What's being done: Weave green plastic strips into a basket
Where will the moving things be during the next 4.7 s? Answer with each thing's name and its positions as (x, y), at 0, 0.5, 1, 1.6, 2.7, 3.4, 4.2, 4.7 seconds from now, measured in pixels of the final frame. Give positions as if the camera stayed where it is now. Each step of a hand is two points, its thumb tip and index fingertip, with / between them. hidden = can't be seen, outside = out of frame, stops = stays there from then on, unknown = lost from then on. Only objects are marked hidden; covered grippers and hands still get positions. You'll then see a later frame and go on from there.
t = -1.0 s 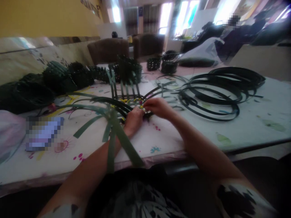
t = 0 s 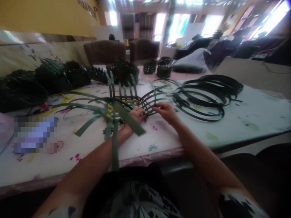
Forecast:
left hand: (144, 116)/(144, 115) (143, 114)/(143, 115) (142, 113)/(142, 113) (142, 112)/(141, 113) (143, 114)/(144, 116) (148, 114)/(147, 115) (145, 115)/(145, 119) (150, 119)/(146, 118)
right hand: (152, 109)/(153, 110) (155, 111)/(154, 109) (153, 108)/(153, 107) (156, 104)/(155, 103) (140, 98)/(142, 104) (152, 112)/(151, 115) unknown

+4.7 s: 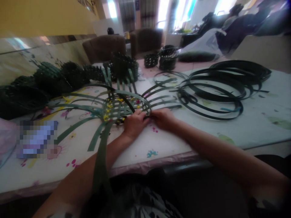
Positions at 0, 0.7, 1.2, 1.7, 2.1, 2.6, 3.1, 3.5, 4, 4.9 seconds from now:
partly woven green strip basket: (123, 107) (108, 113) (107, 113) (107, 110) (107, 112) (110, 112) (108, 111) (109, 112) (109, 111) (105, 112)
left hand: (150, 119)/(145, 118) (125, 127)/(124, 129) (126, 128)/(129, 128) (126, 126)/(126, 128) (126, 127)/(127, 128) (126, 127)/(126, 129) (126, 127)/(126, 129) (126, 127)/(125, 129) (126, 127)/(125, 130) (125, 129)/(124, 130)
right hand: (152, 118)/(149, 117) (135, 127)/(133, 130) (133, 125)/(133, 130) (132, 123)/(133, 127) (131, 101)/(134, 103) (133, 101)/(134, 100) (133, 98)/(133, 101) (133, 99)/(134, 102) (130, 100)/(130, 99) unknown

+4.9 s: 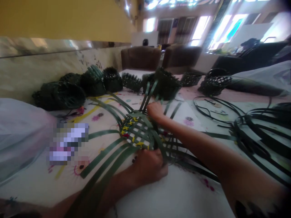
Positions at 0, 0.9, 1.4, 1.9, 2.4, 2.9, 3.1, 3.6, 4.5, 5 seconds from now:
partly woven green strip basket: (141, 131) (141, 130) (141, 130) (141, 131) (143, 132) (144, 134) (144, 134) (144, 132) stops
left hand: (164, 165)/(162, 165) (164, 161)/(162, 163) (164, 162)/(161, 164) (165, 163)/(173, 159) (167, 163)/(168, 158) (166, 161)/(165, 158) (166, 161)/(167, 157) (166, 161)/(163, 157) (164, 158)/(160, 154) (166, 156)/(159, 156)

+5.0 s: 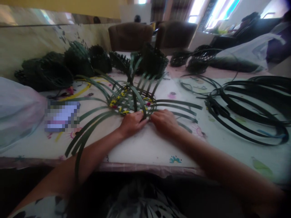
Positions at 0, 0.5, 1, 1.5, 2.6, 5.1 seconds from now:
left hand: (147, 120)/(143, 121) (143, 119)/(139, 124) (145, 121)/(146, 119) (145, 121)/(147, 119) (144, 121)/(149, 115) (144, 115)/(143, 119)
right hand: (155, 120)/(154, 122) (154, 119)/(151, 118) (152, 120)/(149, 118) (157, 122)/(157, 126) (160, 123)/(159, 124) (147, 106)/(152, 107)

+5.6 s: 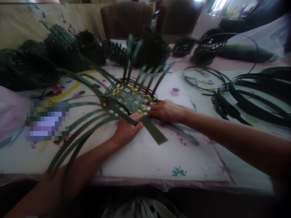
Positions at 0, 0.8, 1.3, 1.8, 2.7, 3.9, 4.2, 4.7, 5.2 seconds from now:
partly woven green strip basket: (130, 101) (131, 100) (132, 99) (129, 103) (131, 103) (133, 101) (134, 101) (135, 102) (136, 102)
left hand: (143, 121)/(144, 123) (144, 122)/(146, 123) (141, 118)/(141, 121) (129, 125)/(131, 123) (136, 125)/(131, 124) (129, 123)/(127, 120) (131, 126)/(133, 117) (134, 121)/(136, 122) (137, 122)/(136, 122)
right hand: (153, 113)/(153, 117) (148, 119)/(150, 123) (149, 119)/(150, 124) (148, 120)/(147, 123) (148, 120)/(148, 124) (143, 120)/(140, 121) (141, 121)/(138, 119) (148, 118)/(149, 122) (152, 122)/(148, 124)

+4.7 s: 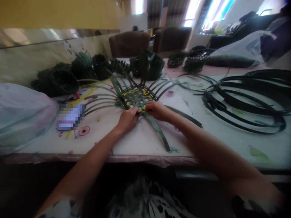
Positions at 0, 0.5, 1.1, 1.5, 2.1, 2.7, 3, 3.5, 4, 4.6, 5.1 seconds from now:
left hand: (137, 115)/(138, 116) (139, 115)/(139, 115) (144, 112)/(144, 113) (141, 112)/(143, 113) (141, 113)/(141, 115) (142, 112)/(142, 114) (141, 112)/(142, 114) (141, 112)/(143, 114) (140, 113)/(143, 115) (141, 116)/(145, 114) (141, 116)/(144, 112)
right hand: (148, 112)/(149, 114) (151, 115)/(148, 116) (144, 109)/(151, 113) (151, 111)/(147, 112) (160, 123)/(154, 121) (158, 111)/(157, 109) (150, 115)/(147, 115) (151, 109)/(151, 112) (152, 108)/(149, 111) unknown

